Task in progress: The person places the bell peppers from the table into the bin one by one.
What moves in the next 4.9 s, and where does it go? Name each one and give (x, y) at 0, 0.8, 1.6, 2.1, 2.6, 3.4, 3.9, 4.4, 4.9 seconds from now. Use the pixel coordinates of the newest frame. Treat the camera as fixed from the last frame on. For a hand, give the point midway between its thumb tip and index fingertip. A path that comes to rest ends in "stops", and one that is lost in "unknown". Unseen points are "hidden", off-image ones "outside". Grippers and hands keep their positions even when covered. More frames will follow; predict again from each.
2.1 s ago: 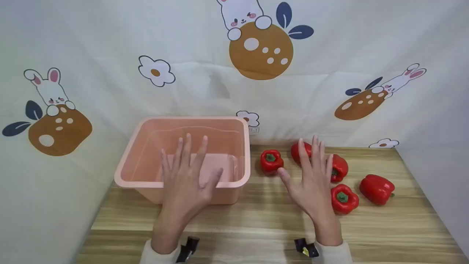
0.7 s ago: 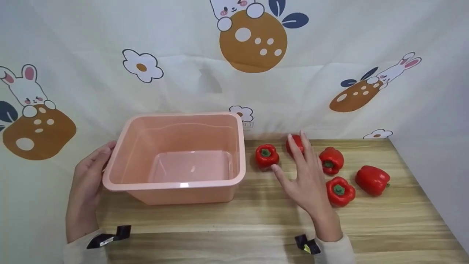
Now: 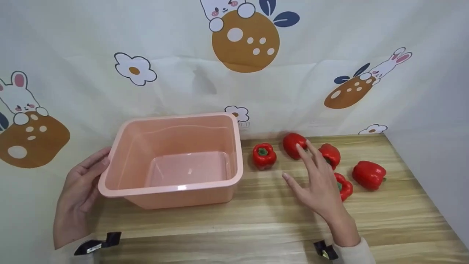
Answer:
right hand: (287, 162) (323, 181) (349, 191) (340, 188) (336, 186) (332, 186) (331, 187) (332, 185) (331, 179)

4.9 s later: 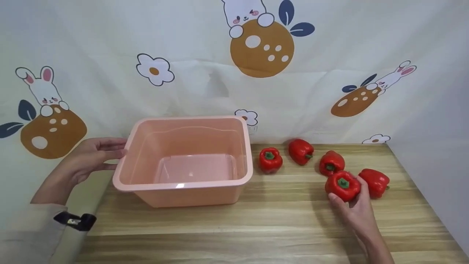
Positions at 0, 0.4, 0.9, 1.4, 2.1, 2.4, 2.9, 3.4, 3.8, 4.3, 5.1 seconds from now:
red bell pepper: (343, 186) (340, 181) (329, 172) (315, 167) (298, 155) (289, 151) (275, 141) (262, 136) (248, 136) (235, 138) (203, 157)
right hand: (336, 184) (333, 180) (322, 172) (306, 165) (290, 156) (282, 152) (268, 143) (255, 138) (241, 140) (229, 143) (220, 141)

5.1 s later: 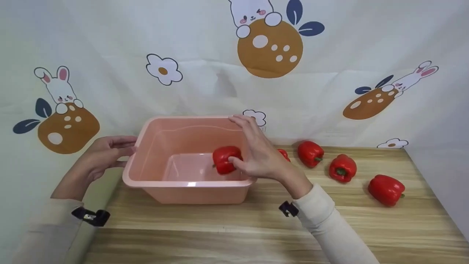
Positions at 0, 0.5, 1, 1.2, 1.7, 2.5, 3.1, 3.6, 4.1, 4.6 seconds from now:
red bell pepper: (283, 155) (283, 155) (283, 155) (283, 155) (283, 155) (283, 155) (283, 155) (283, 155) (273, 154) (271, 155)
right hand: (226, 141) (247, 142) (273, 150) (280, 154) (300, 165) (297, 170) (286, 165) (279, 161) (273, 160) (269, 162)

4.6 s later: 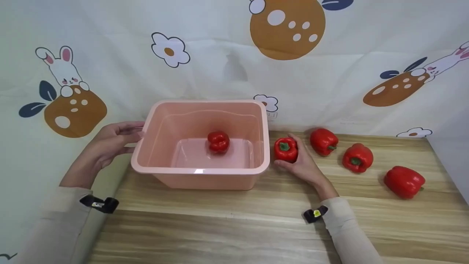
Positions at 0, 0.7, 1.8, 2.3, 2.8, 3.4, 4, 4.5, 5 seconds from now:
red bell pepper: (286, 150) (283, 153) (294, 145) (298, 139) (298, 132) (283, 129) (272, 129) (256, 128) (243, 130)
right hand: (279, 149) (276, 154) (286, 145) (291, 139) (290, 132) (275, 129) (263, 129) (246, 129) (235, 133)

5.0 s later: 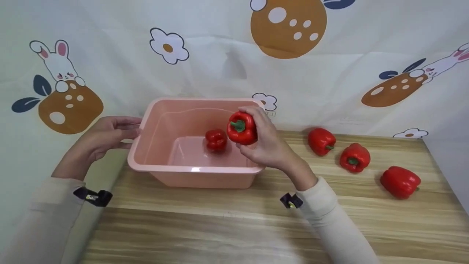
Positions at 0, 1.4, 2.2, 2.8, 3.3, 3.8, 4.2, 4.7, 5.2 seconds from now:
red bell pepper: (242, 128) (224, 163) stops
right hand: (234, 131) (242, 127) (284, 140) (324, 164) (353, 179) (375, 187) (392, 197) (417, 203) (415, 197)

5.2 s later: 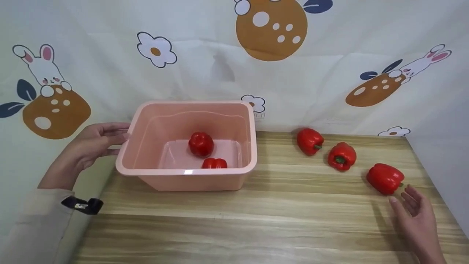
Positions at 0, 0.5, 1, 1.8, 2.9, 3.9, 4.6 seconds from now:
red bell pepper: (385, 179) (385, 179) (383, 176) (381, 175) (386, 167) (351, 157) (323, 150)
right hand: (399, 192) (392, 182) (385, 172) (378, 169) (381, 162) (342, 154) (314, 148)

